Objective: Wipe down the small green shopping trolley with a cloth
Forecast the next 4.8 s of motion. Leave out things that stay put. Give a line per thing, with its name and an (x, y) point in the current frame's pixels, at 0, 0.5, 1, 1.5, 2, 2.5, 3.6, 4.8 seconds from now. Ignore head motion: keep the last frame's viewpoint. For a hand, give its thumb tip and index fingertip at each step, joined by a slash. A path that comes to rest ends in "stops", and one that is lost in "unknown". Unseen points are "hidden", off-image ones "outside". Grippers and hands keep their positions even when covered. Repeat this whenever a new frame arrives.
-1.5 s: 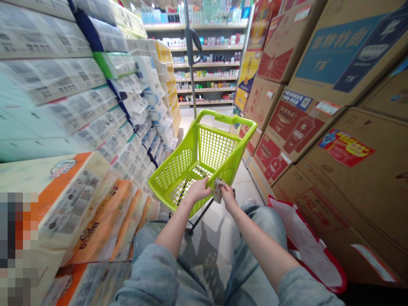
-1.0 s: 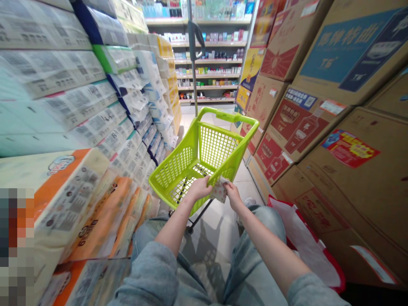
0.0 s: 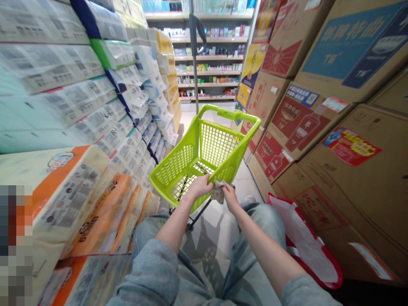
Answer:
grey-white cloth: (218, 191) (217, 190) (218, 187) (226, 193) (215, 182) (217, 181) (222, 158) (221, 165)
left hand: (210, 184)/(211, 180) (213, 183)/(213, 178) (214, 179)/(214, 174) (209, 171)/(212, 173) (205, 183)/(205, 187) (206, 180)/(206, 183) (207, 180)/(208, 187) (208, 186)/(210, 182)
right hand: (222, 186)/(219, 186) (219, 184)/(216, 181) (220, 181)/(216, 178) (230, 188)/(227, 185) (213, 184)/(210, 179) (217, 181)/(213, 178) (218, 163)/(219, 154) (223, 159)/(221, 156)

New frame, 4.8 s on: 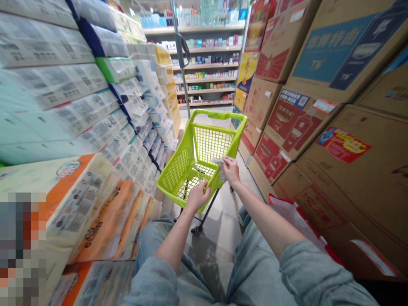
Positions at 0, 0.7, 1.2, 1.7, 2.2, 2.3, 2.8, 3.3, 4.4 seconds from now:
grey-white cloth: (221, 167) (216, 176) (228, 159) (217, 173) (215, 173) (212, 176) (213, 180) (213, 188) (219, 202)
left hand: (208, 188)/(210, 185) (207, 190)/(210, 185) (207, 191)/(210, 186) (207, 189)/(209, 185) (199, 190)/(195, 197) (199, 189)/(195, 196) (199, 188)/(196, 194) (200, 189)/(196, 196) (202, 190)/(198, 197)
right hand: (222, 162)/(220, 159) (217, 171)/(214, 170) (228, 154)/(227, 152) (217, 169)/(214, 170) (213, 172)/(211, 170) (210, 177)/(208, 174) (214, 178)/(212, 178) (213, 185)/(211, 186) (219, 195)/(218, 196)

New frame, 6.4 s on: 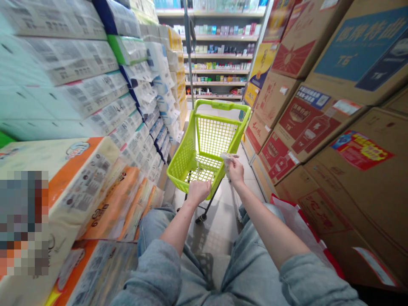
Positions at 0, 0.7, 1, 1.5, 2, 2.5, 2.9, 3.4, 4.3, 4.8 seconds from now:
grey-white cloth: (228, 161) (227, 158) (226, 161) (225, 172) (225, 163) (227, 177) (227, 178) (231, 176) (236, 189) (226, 199)
left hand: (210, 181)/(205, 188) (213, 183)/(209, 188) (218, 181)/(212, 188) (212, 180)/(208, 185) (211, 180)/(207, 181) (213, 180)/(209, 181) (214, 181)/(210, 182) (220, 182)/(216, 183) stops
right hand: (229, 161)/(225, 160) (224, 157)/(223, 155) (226, 158)/(223, 156) (223, 167)/(221, 165) (227, 163)/(224, 161) (226, 174)/(224, 172) (228, 178)/(226, 174) (234, 176)/(231, 172) (240, 187)/(238, 185) (231, 190)/(227, 192)

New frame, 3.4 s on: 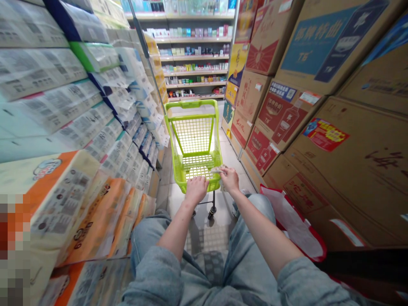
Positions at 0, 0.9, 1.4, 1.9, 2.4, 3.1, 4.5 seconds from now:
grey-white cloth: (219, 173) (225, 185) (218, 196) (223, 185) (220, 194) (220, 189) (226, 182)
right hand: (221, 172)/(219, 169) (229, 183)/(227, 181) (221, 187)/(218, 190) (227, 178)/(223, 177) (222, 185)/(219, 187) (223, 187)/(219, 184) (231, 178)/(229, 173)

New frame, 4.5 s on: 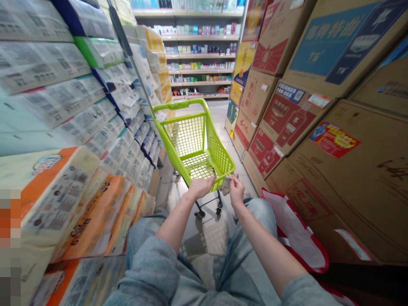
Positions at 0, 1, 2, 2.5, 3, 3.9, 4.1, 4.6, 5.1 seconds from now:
grey-white cloth: (226, 184) (220, 193) (224, 196) (219, 196) (223, 203) (214, 197) (215, 196) (212, 200) (236, 169)
right hand: (232, 180)/(230, 175) (224, 188)/(221, 183) (228, 187)/(225, 183) (222, 190)/(220, 185) (225, 197)/(222, 193) (218, 190)/(217, 185) (218, 191)/(215, 187) (214, 193)/(211, 189) (237, 171)/(236, 166)

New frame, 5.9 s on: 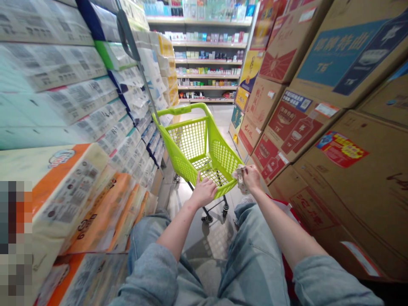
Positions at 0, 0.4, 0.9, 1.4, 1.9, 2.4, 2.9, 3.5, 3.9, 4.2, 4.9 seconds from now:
small green shopping trolley: (200, 154) (200, 153) (200, 154) (201, 156) (202, 154) (203, 154) (197, 155) (189, 157) (184, 158) stops
grey-white cloth: (241, 178) (237, 169) (230, 179) (236, 174) (240, 171) (233, 180) (236, 177) (231, 182) (236, 178) stops
left hand: (218, 189)/(214, 193) (220, 189)/(217, 192) (219, 189)/(216, 191) (225, 196)/(220, 195) (216, 184)/(212, 180) (223, 183)/(217, 179) (224, 183)/(217, 180) (225, 181)/(218, 179) (223, 181)/(217, 180) stops
right hand: (244, 169)/(241, 170) (242, 167)/(239, 167) (227, 186)/(220, 181) (240, 173)/(237, 173) (244, 170)/(240, 170) (236, 185)/(232, 179) (241, 184)/(236, 177) (234, 183)/(233, 183) (238, 178)/(237, 181) stops

